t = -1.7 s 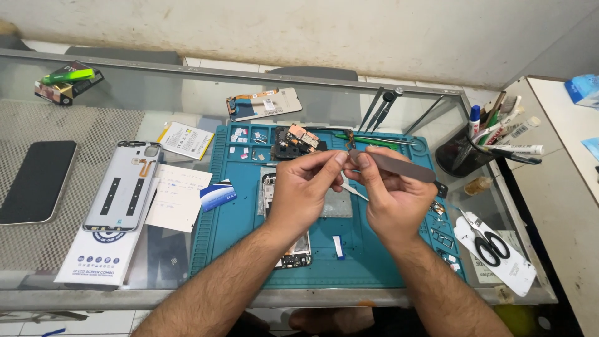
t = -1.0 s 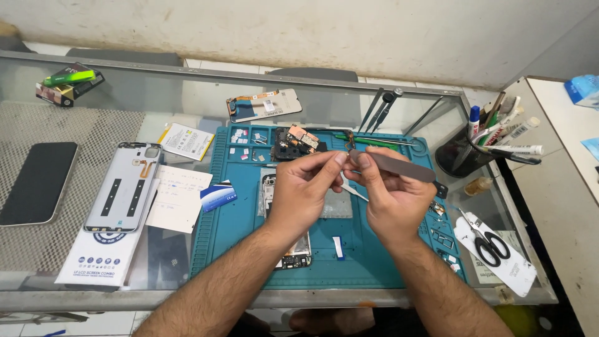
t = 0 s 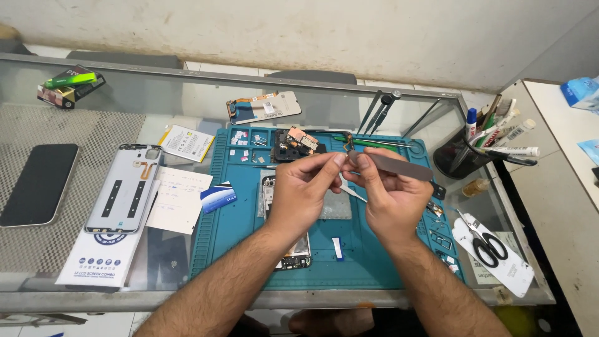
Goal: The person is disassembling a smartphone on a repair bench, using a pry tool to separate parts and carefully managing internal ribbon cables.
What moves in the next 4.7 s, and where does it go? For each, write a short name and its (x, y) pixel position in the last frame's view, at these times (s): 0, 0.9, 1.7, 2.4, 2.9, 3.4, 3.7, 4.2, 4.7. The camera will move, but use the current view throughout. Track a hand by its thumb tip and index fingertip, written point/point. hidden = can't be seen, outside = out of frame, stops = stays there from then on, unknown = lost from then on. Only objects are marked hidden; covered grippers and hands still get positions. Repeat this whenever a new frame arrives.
flat gray metal file tool: (392, 166) (398, 163) (381, 160) (390, 168) (384, 173) (389, 172) (388, 177) (388, 184) (388, 185)
right hand: (361, 156)/(366, 148) (367, 156)/(366, 148) (357, 158)/(350, 141) (359, 155)/(352, 147) (349, 160)/(352, 153) (351, 158)/(351, 155) stops

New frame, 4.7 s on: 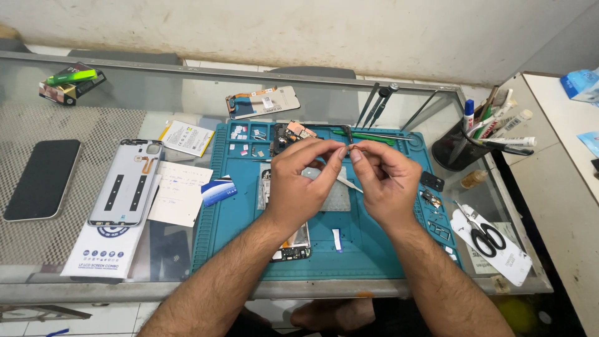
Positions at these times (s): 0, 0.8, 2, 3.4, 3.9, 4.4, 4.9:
flat gray metal file tool: (386, 175) (385, 173) (386, 173) (385, 168) (404, 159) (391, 158) (389, 157)
right hand: (353, 151)/(351, 144) (353, 150)/(352, 145) (355, 150)/(352, 145) (353, 152)/(352, 146) (375, 151)/(362, 139) (355, 154)/(356, 145) (356, 155)/(358, 145)

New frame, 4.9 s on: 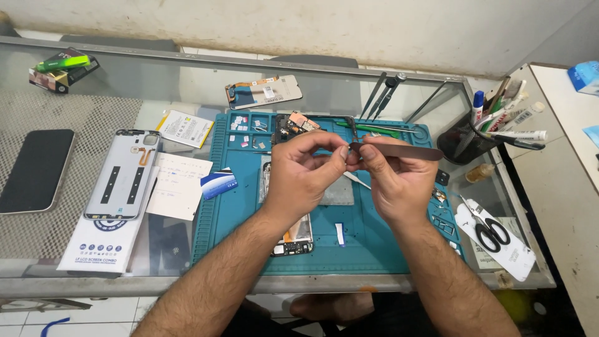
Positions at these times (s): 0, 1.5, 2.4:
flat gray metal file tool: (398, 151) (397, 149) (421, 114)
small phone part with orange ribbon cable: (354, 138) (353, 136) (332, 119)
left hand: (354, 151)/(350, 144) (349, 146)/(346, 142) (322, 129)/(325, 131)
right hand: (363, 148)/(365, 137) (365, 145)/(365, 135) (387, 118)/(391, 114)

